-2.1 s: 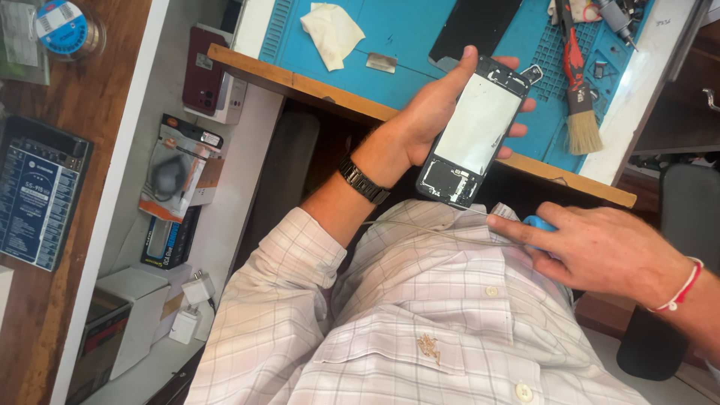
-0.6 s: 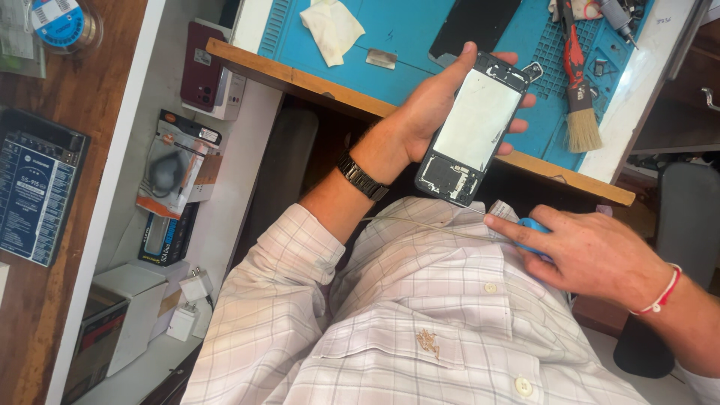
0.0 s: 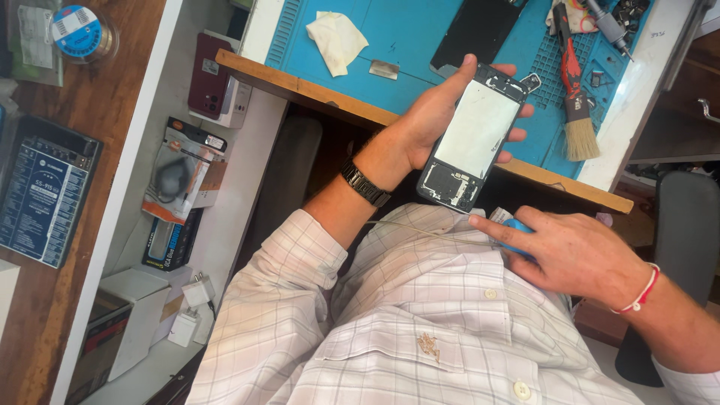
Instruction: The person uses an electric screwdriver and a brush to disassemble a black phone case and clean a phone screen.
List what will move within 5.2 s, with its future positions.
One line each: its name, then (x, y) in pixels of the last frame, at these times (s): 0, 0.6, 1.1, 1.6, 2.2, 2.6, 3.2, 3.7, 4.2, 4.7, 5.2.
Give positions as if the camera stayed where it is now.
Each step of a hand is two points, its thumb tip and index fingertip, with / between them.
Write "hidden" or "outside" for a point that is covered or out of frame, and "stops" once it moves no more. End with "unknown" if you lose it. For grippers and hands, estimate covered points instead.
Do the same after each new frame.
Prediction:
black phone frame with silver plate: (471, 138) (471, 137) (465, 124) (494, 193) (459, 160) (457, 162) (457, 160) (457, 163) (458, 149) (456, 137) (458, 137)
blue electric screwdriver: (515, 233) (506, 224) (538, 197) (597, 140) (501, 203) (496, 205) (497, 206) (494, 203) (490, 209) (483, 197) (480, 192)
left hand: (469, 58)/(518, 70) (464, 57)/(514, 69) (409, 58)/(443, 50) (494, 139)/(543, 184) (428, 82)/(482, 82) (433, 83)/(488, 90) (433, 83)/(488, 90) (434, 85)/(488, 93) (427, 78)/(469, 77) (416, 71)/(455, 66) (416, 71)/(457, 66)
right hand: (513, 257)/(460, 215) (495, 239)/(469, 188) (509, 187)/(528, 158) (561, 137)/(578, 98) (490, 217)/(479, 156) (483, 223)/(464, 163) (485, 225)/(465, 164) (479, 220)/(463, 159) (478, 228)/(459, 164) (470, 218)/(453, 152) (464, 212)/(452, 147)

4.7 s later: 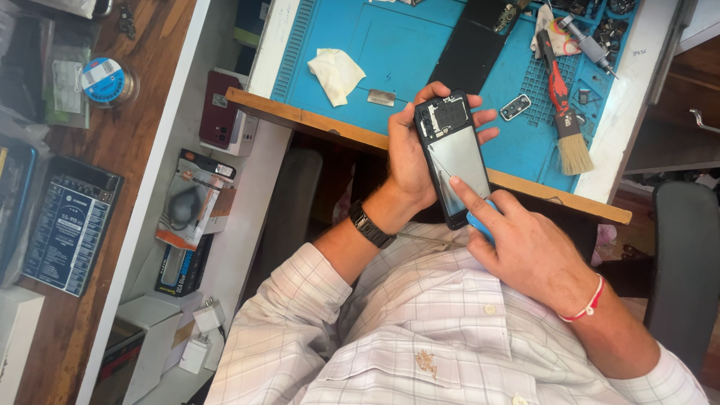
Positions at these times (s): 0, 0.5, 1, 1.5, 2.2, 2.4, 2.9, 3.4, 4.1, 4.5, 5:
black phone frame with silver plate: (453, 161) (455, 160) (455, 160) (455, 161) (452, 161) (452, 161) (457, 163) (454, 167) (465, 197) (494, 225) (487, 165)
blue electric screwdriver: (483, 218) (480, 214) (478, 212) (479, 213) (470, 202) (469, 200) (476, 194) (504, 210) (588, 186) (614, 185) (581, 194)
left hand: (411, 101)/(448, 94) (410, 100)/(449, 93) (411, 100)/(449, 93) (413, 100)/(451, 93) (406, 95)/(450, 93) (403, 93)/(451, 92) (401, 96)/(457, 95) (465, 124)/(473, 121) (495, 191)/(490, 194) (530, 158)/(543, 187) (467, 98)/(513, 88)
right hand: (472, 239)/(451, 176) (466, 233)/(449, 171) (467, 232)/(452, 170) (467, 232)/(450, 169) (460, 220)/(444, 157) (459, 218)/(444, 157) (467, 206)/(463, 140) (493, 222)/(495, 150) (570, 190)/(596, 136) (602, 181)/(643, 127) (569, 193)/(581, 135)

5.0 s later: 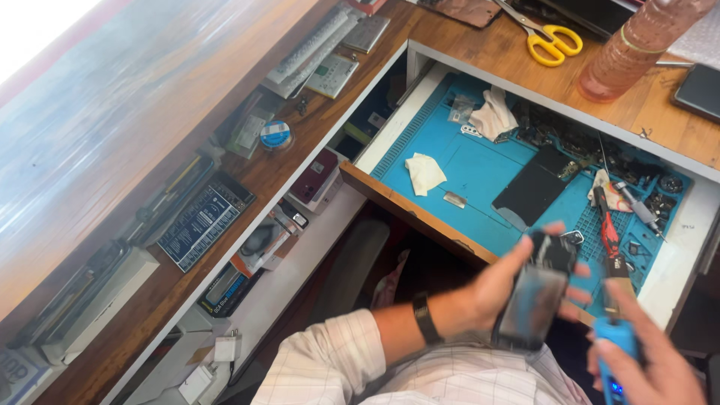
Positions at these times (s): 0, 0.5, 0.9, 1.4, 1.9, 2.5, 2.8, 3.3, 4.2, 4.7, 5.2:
black phone frame with silver plate: (534, 292) (540, 264) (533, 257) (528, 257) (522, 248) (525, 254) (527, 252) (528, 254) (529, 253) (533, 257) (529, 252)
blue electric screwdriver: (615, 347) (554, 316) (545, 330) (537, 335) (538, 355) (535, 338) (541, 343) (533, 331) (528, 322) (531, 312) (541, 354)
left hand: (526, 235)/(562, 239) (523, 208)/(560, 212) (510, 199)/(550, 204) (501, 200)/(545, 198) (493, 196)/(534, 190) (497, 201)/(538, 194) (495, 195)/(536, 190) (501, 200)/(538, 198) (501, 201)/(538, 199) (505, 203)/(544, 203) (497, 201)/(538, 197)
right hand: (604, 343)/(616, 293) (533, 314)/(546, 264) (527, 327)/(536, 269) (522, 339)/(525, 275) (524, 358)/(520, 293) (522, 343)/(521, 276) (527, 351)/(527, 283) (522, 334)/(528, 272) (517, 326)/(524, 266) (518, 314)/(531, 258) (534, 360)/(529, 298)

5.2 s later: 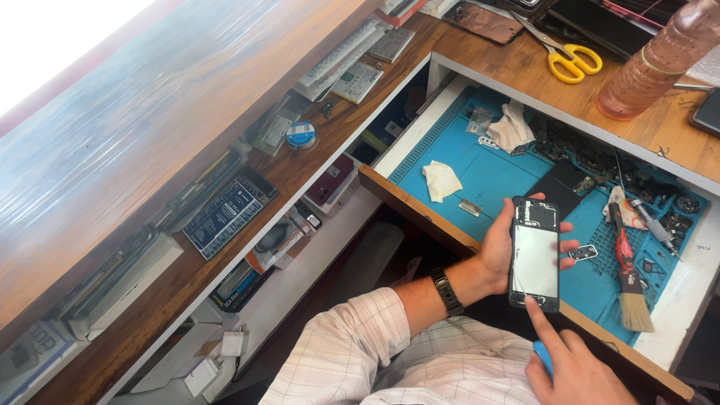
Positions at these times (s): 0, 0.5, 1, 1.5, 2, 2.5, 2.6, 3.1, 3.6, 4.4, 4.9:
blue electric screwdriver: (543, 356) (554, 386) (555, 385) (555, 384) (557, 382) (553, 373) (551, 372) (550, 368) stops
left hand: (504, 203)/(544, 201) (503, 198)/(546, 198) (504, 199)/(548, 200) (512, 197)/(558, 199) (532, 204)/(576, 215) (531, 203)/(570, 217) (530, 206)/(569, 220) (528, 204)/(568, 217) (530, 204)/(571, 217) (521, 197)/(560, 204) (502, 192)/(538, 187)
right hand: (536, 361)/(533, 300) (553, 391)/(532, 332) (548, 389)/(524, 355) (553, 388)/(536, 331) (552, 387)/(529, 329) (545, 384)/(523, 316) (544, 382)/(521, 313) (543, 379)/(517, 313) (541, 380)/(516, 313) (541, 377)/(527, 315) (540, 372)/(527, 310)

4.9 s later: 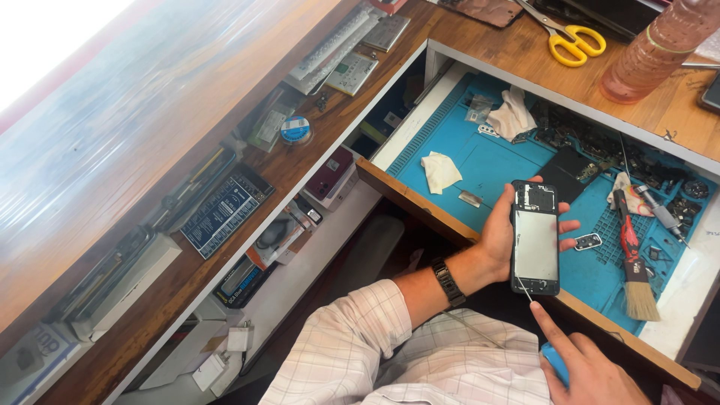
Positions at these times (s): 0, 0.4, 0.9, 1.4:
blue electric screwdriver: (555, 361) (549, 345) (548, 324) (561, 363)
left hand: (507, 184)/(544, 178) (507, 184)/(545, 179) (516, 184)/(553, 185) (523, 184)/(568, 188)
right hand: (546, 367)/(533, 304) (539, 353)/(533, 291) (535, 328)/(537, 271) (549, 368)/(533, 306)

